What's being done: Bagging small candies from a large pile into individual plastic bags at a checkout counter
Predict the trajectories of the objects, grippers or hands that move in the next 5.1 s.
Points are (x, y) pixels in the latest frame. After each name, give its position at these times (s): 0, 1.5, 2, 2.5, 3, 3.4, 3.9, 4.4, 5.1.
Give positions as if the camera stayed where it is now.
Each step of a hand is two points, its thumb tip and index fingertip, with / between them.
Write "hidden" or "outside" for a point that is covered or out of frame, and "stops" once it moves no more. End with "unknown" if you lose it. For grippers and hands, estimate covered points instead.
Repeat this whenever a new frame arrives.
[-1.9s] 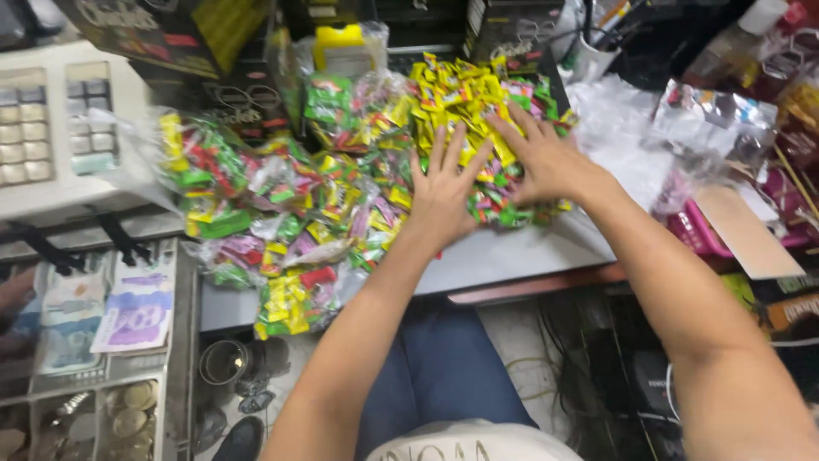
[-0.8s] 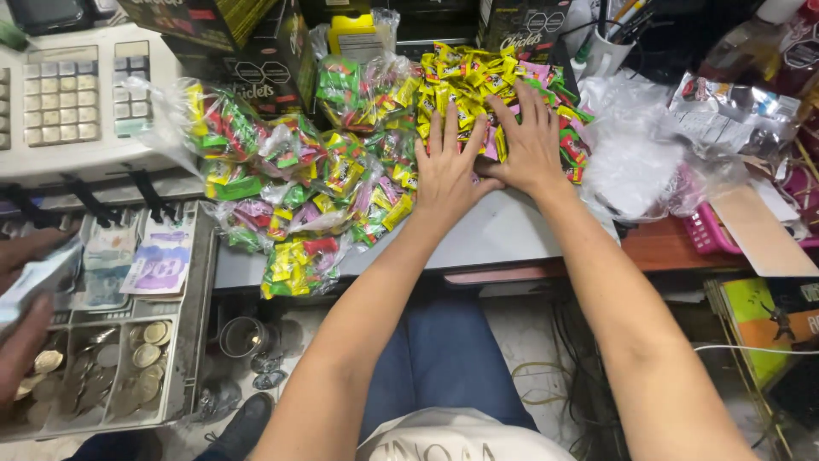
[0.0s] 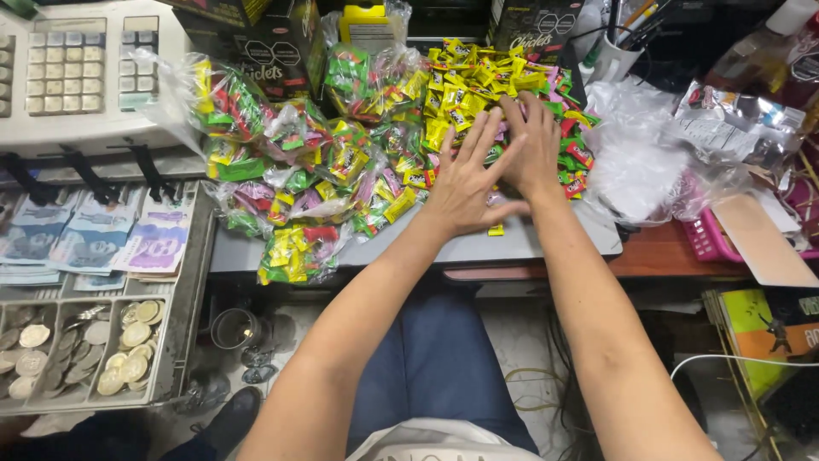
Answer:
pile of loose wrapped candies: (502, 118) (513, 119) (496, 128) (495, 124) (498, 132) (506, 142) (511, 144) (503, 178) (503, 178)
small clear plastic bag: hidden hidden hidden hidden hidden (666, 168) (660, 152) (470, 260) (437, 348)
left hand: (532, 210)/(525, 138) (509, 193)/(500, 121) (497, 197)/(503, 157) (511, 219)/(506, 198) (517, 229)/(517, 186) (495, 175)/(493, 147) (505, 191)/(508, 176) (475, 290)/(479, 296) (436, 364)/(468, 364)
right hand: (494, 136)/(502, 99) (487, 192)/(510, 115) (523, 127)/(533, 96) (498, 127)/(490, 90) (520, 115)/(535, 80) (712, 174)/(708, 156) (685, 143)/(701, 140) (474, 348)/(496, 274) (511, 209)/(511, 198)

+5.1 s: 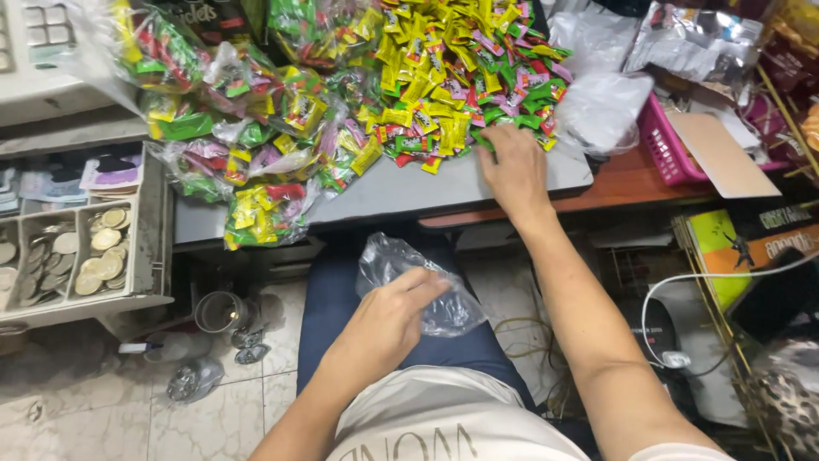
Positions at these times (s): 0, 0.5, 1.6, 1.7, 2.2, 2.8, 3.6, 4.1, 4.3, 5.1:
small clear plastic bag: (416, 284) (422, 258) (466, 258) (459, 254) stops
green wrapped candy: (484, 141) (433, 254) hidden hidden hidden hidden hidden hidden hidden hidden
yellow wrapped candy: hidden (535, 143) (497, 211) (456, 251) hidden hidden hidden hidden hidden hidden
red wrapped candy: hidden hidden hidden hidden hidden (539, 119) (543, 118) (462, 246) hidden hidden
left hand: (416, 299)/(448, 296) (422, 269)/(443, 235) (450, 270)/(458, 234) (450, 272)/(455, 229) (443, 272)/(453, 233) (445, 271)/(453, 234) (443, 273)/(449, 224) (454, 275)/(460, 227) (446, 276)/(452, 229) (448, 269)/(454, 226)
right hand: (481, 148)/(481, 136) (455, 269)/(437, 267) (522, 223)/(523, 219) (477, 264)/(466, 263) (564, 148)/(558, 105) (551, 175)/(554, 170) (551, 127)/(540, 110) (484, 248)/(466, 257) (506, 176)/(511, 166) (570, 160)/(580, 145)

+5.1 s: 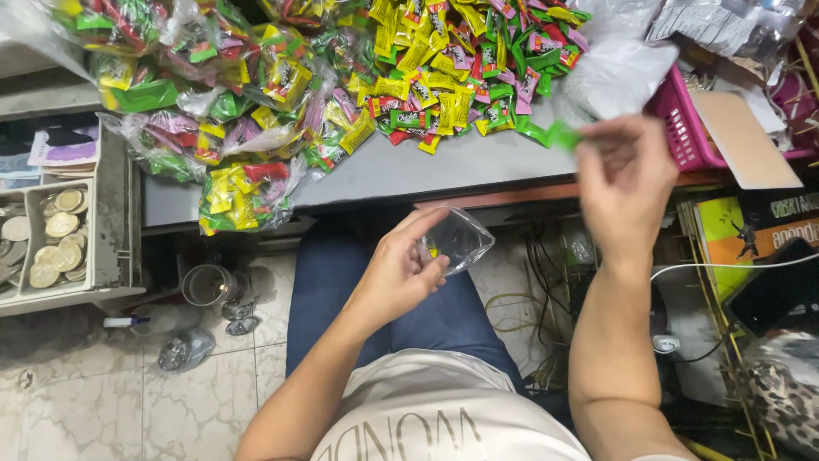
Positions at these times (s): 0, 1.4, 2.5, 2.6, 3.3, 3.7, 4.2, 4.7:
pink wrapped candy: hidden hidden (529, 109) (529, 109) (462, 227) hidden hidden hidden
left hand: (445, 260)/(453, 214) (429, 258)/(434, 206) (440, 258)/(443, 203) (440, 262)/(444, 207) (443, 262)/(447, 207) (441, 265)/(448, 212) stops
right hand: (586, 145)/(598, 130) (486, 206)/(503, 192) (462, 227)/(453, 216) (491, 166)/(497, 150) (468, 219)/(466, 203) (494, 93)/(504, 76) (540, 84)/(541, 77) (555, 80)/(553, 66)

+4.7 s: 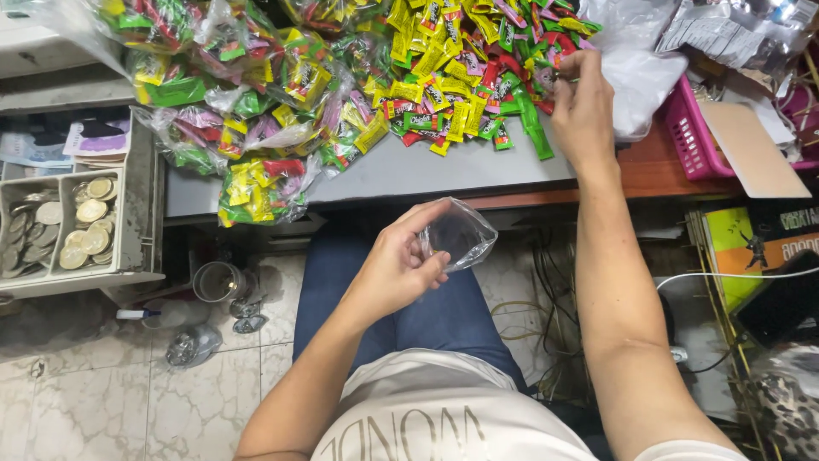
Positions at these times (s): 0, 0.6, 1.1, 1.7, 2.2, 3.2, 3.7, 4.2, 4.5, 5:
small clear plastic bag: (458, 236) (458, 232) (446, 226) (440, 207) (434, 222) (450, 231) (444, 231) (447, 232) (442, 233) (451, 230)
pink wrapped candy: (563, 74) (478, 198) hidden hidden hidden hidden hidden hidden hidden hidden
green wrapped candy: hidden (536, 135) (540, 137) (507, 188) (429, 225) hidden hidden hidden hidden hidden
green wrapped candy: hidden hidden hidden (497, 141) (497, 141) (497, 141) (471, 186) hidden hidden hidden
pink wrapped candy: hidden hidden hidden hidden hidden hidden hidden hidden (476, 131) (492, 156)
left hand: (445, 255)/(455, 206) (446, 255)/(450, 200) (433, 243)/(437, 185) (434, 225)/(445, 166) (434, 240)/(445, 179) (445, 246)/(456, 195) (437, 249)/(445, 200) (437, 252)/(446, 206) (430, 250)/(437, 208) (441, 246)/(447, 200)
right hand: (565, 85)/(564, 71) (502, 195)/(496, 188) (534, 149)/(542, 130) (503, 191)/(520, 171) (459, 212)/(452, 202) (522, 175)/(536, 161) (481, 186)/(473, 184) (473, 151)/(460, 128) (490, 128)/(471, 125) (502, 142)/(518, 125)

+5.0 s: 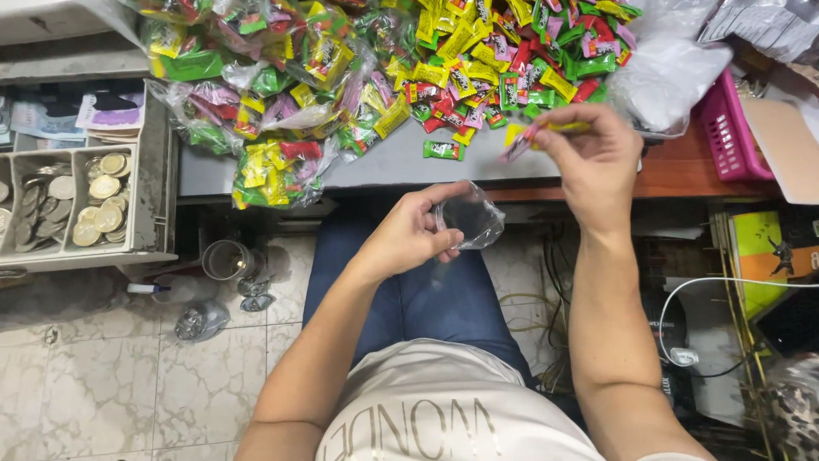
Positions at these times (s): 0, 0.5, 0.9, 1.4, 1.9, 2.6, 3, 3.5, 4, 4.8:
small clear plastic bag: (468, 220) (469, 219) (465, 224) (460, 215) (453, 212) (447, 215) (448, 207) (452, 208) (463, 223) (454, 237)
yellow wrapped candy: (544, 129) (490, 201) (484, 202) hidden hidden hidden hidden hidden hidden hidden
yellow wrapped candy: hidden hidden hidden hidden hidden (463, 142) (478, 155) (505, 168) hidden hidden
left hand: (458, 237)/(466, 189) (461, 237)/(468, 190) (463, 238)/(470, 190) (455, 233)/(460, 181) (450, 226)/(457, 176) (441, 232)/(446, 183) (445, 222)/(442, 167) (449, 226)/(451, 174) (457, 238)/(464, 187) (455, 253)/(460, 201)
right hand: (530, 130)/(548, 113) (482, 200)/(490, 190) (465, 216)/(458, 193) (473, 161)/(468, 144) (503, 107)/(498, 102) (478, 164)/(458, 136) (482, 185)/(474, 149) (513, 169)/(505, 161) (466, 185)/(460, 170) (453, 218)/(449, 198)

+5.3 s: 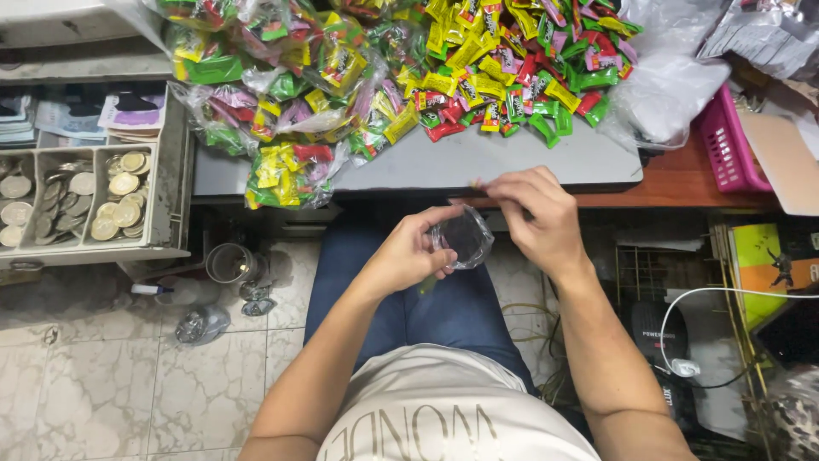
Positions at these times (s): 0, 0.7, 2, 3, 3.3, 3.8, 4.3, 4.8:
small clear plastic bag: (459, 239) (463, 238) (464, 216) (473, 216) (468, 215) (478, 217) (471, 219) (469, 213)
red wrapped candy: (480, 186) (446, 244) hidden hidden hidden hidden hidden hidden
yellow wrapped candy: hidden (500, 113) (462, 220) hidden hidden hidden hidden hidden
yellow wrapped candy: hidden hidden (559, 94) (559, 94) (558, 95) (515, 146) hidden hidden
yellow wrapped candy: hidden hidden hidden hidden hidden hidden (490, 100) (522, 102)
left hand: (452, 258)/(460, 216) (457, 258)/(462, 204) (463, 231)/(461, 174) (468, 237)/(469, 178) (462, 234)/(460, 177) (472, 239)/(476, 186) (466, 241)/(468, 186) (462, 233)/(464, 179)
right hand: (497, 189)/(485, 194) (504, 114)/(500, 112) (477, 194)/(472, 180) (555, 108)/(554, 97) (558, 109)/(567, 95) (538, 154)/(528, 137) (483, 120)/(483, 91) (500, 119)/(508, 100)

